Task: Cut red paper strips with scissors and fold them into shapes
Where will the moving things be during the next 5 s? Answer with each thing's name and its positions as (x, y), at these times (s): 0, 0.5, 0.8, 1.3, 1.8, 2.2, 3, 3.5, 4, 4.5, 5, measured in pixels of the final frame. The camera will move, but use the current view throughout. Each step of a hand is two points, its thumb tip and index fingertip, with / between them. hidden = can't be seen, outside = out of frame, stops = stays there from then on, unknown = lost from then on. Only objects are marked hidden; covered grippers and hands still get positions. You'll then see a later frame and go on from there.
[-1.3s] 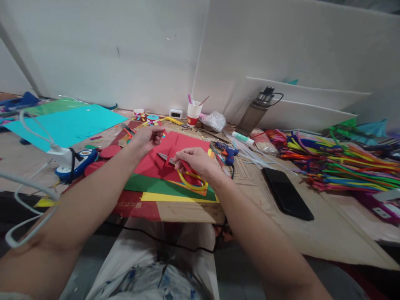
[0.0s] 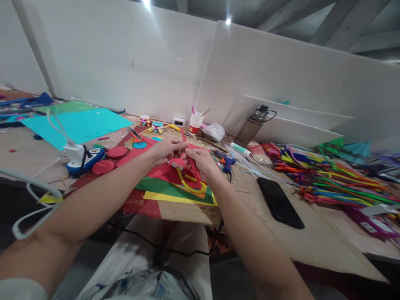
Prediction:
red paper strip: (189, 157) (180, 147) (184, 154) (185, 158) (188, 178) (189, 180) (189, 179) (186, 177) (185, 179) (186, 178) (193, 168)
left hand: (191, 143)/(185, 150) (179, 134)/(175, 135) (167, 124)/(167, 130) (183, 135)/(179, 138) (197, 148)/(189, 152) (198, 150)/(190, 155) (197, 153)/(198, 150) (196, 148)/(196, 151) (198, 151)/(197, 154) (200, 154)/(196, 156) (201, 158)/(196, 159)
right hand: (183, 148)/(183, 158) (179, 152)/(180, 162) (180, 152)/(181, 161) (179, 151)/(180, 160) (191, 139)/(191, 145) (194, 142)/(193, 146) (194, 142)/(195, 144) (197, 138)/(195, 147) (198, 140)/(198, 148) (198, 141)/(198, 147) (202, 135)/(201, 143)

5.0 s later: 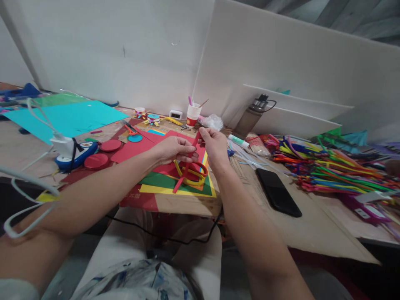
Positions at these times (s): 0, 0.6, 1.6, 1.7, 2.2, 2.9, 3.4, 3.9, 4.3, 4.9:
red paper strip: (189, 160) (189, 162) (189, 163) (189, 163) (184, 165) (192, 152) (193, 152) (190, 164) (187, 164) (195, 160)
left hand: (197, 149)/(193, 151) (196, 148)/(191, 150) (196, 149)/(192, 151) (197, 149)/(193, 152) (197, 143)/(195, 146) (197, 148)/(194, 152) (198, 151)/(192, 154) (199, 143)/(197, 150) (199, 148)/(196, 153) (203, 157)/(196, 162)
right hand: (198, 126)/(198, 135) (194, 133)/(194, 141) (193, 134)/(192, 139) (195, 132)/(193, 138) (192, 128)/(195, 138) (191, 130)/(193, 138) (193, 134)/(196, 140) (195, 130)/(194, 135) (203, 123)/(200, 130) (196, 128)/(200, 136)

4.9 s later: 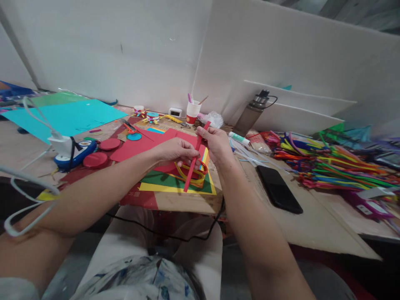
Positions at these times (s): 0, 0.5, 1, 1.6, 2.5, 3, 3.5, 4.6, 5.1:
red paper strip: (195, 157) (182, 137) (178, 121) (157, 114) (162, 129) (161, 128) (157, 122) (173, 132) (174, 148)
red paper strip: hidden hidden (191, 155) (189, 159) (184, 155) (172, 143) (174, 138) (180, 126) (186, 140)
left hand: (203, 154)/(196, 160) (186, 132)/(183, 136) (186, 133)/(181, 137) (164, 120)/(162, 121) (164, 132)/(159, 133) (165, 132)/(161, 135) (163, 127)/(160, 130) (178, 135)/(177, 136) (184, 145)/(178, 147)
right hand: (195, 125)/(199, 133) (188, 126)/(185, 143) (182, 140)/(183, 147) (180, 145)/(182, 150) (181, 148)/(183, 152) (168, 143)/(173, 143) unknown

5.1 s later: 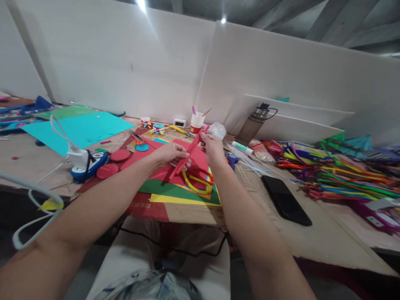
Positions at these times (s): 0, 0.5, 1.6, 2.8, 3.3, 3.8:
red paper strip: (183, 159) (179, 154) (176, 140) (152, 133) (155, 142) (158, 151)
red paper strip: (193, 151) (198, 153) (177, 138) (171, 128) (182, 143) (184, 150)
left hand: (192, 156)/(186, 158) (187, 149)/(185, 151) (180, 136)/(179, 140) (155, 129)/(151, 131) unknown
right hand: (200, 131)/(200, 137) (211, 125)/(210, 130) (194, 135)/(195, 137) (166, 128)/(167, 133) (180, 142)/(182, 143) (182, 147)/(185, 148)

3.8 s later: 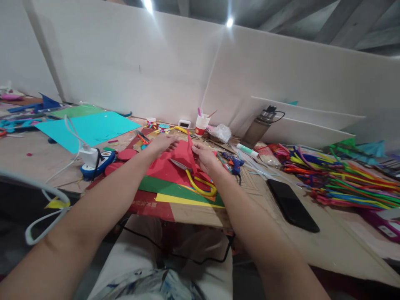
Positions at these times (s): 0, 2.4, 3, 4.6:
red paper strip: (164, 151) hidden (172, 131) (177, 138)
scissors with red and yellow handles: (196, 178) (196, 169) (191, 167) (192, 171)
left hand: (179, 135)/(178, 142) (157, 141)/(154, 140) (173, 129)/(172, 134) (179, 138)/(178, 141)
right hand: (188, 147)/(191, 149) (195, 176)/(194, 165) (189, 169)/(191, 164) (275, 195)/(299, 196)

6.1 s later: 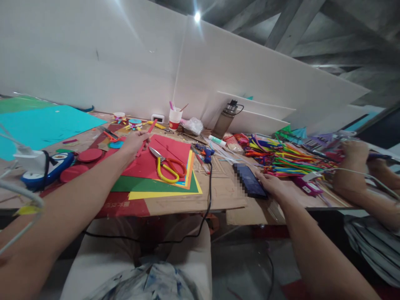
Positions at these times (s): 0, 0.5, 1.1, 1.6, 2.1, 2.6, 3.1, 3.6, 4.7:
red paper strip: (149, 133) (148, 132) (148, 131) (146, 134) (146, 131) (165, 129) (173, 139) (170, 139) (172, 134)
left hand: (150, 134)/(149, 138) (150, 134)/(149, 138) (150, 135)/(149, 138) (149, 134)/(149, 137) (148, 132)/(148, 136) (158, 139)/(160, 138) (171, 149)/(168, 149) (168, 143)/(167, 147) (170, 150)/(169, 152)
right hand: (255, 171)/(255, 180) (255, 172)/(255, 181) (250, 173)/(254, 182) (238, 174)/(250, 169) (227, 156)/(236, 152) (162, 132)/(166, 135) (169, 137)/(171, 140) (168, 137)/(168, 136) (167, 139)/(169, 136)

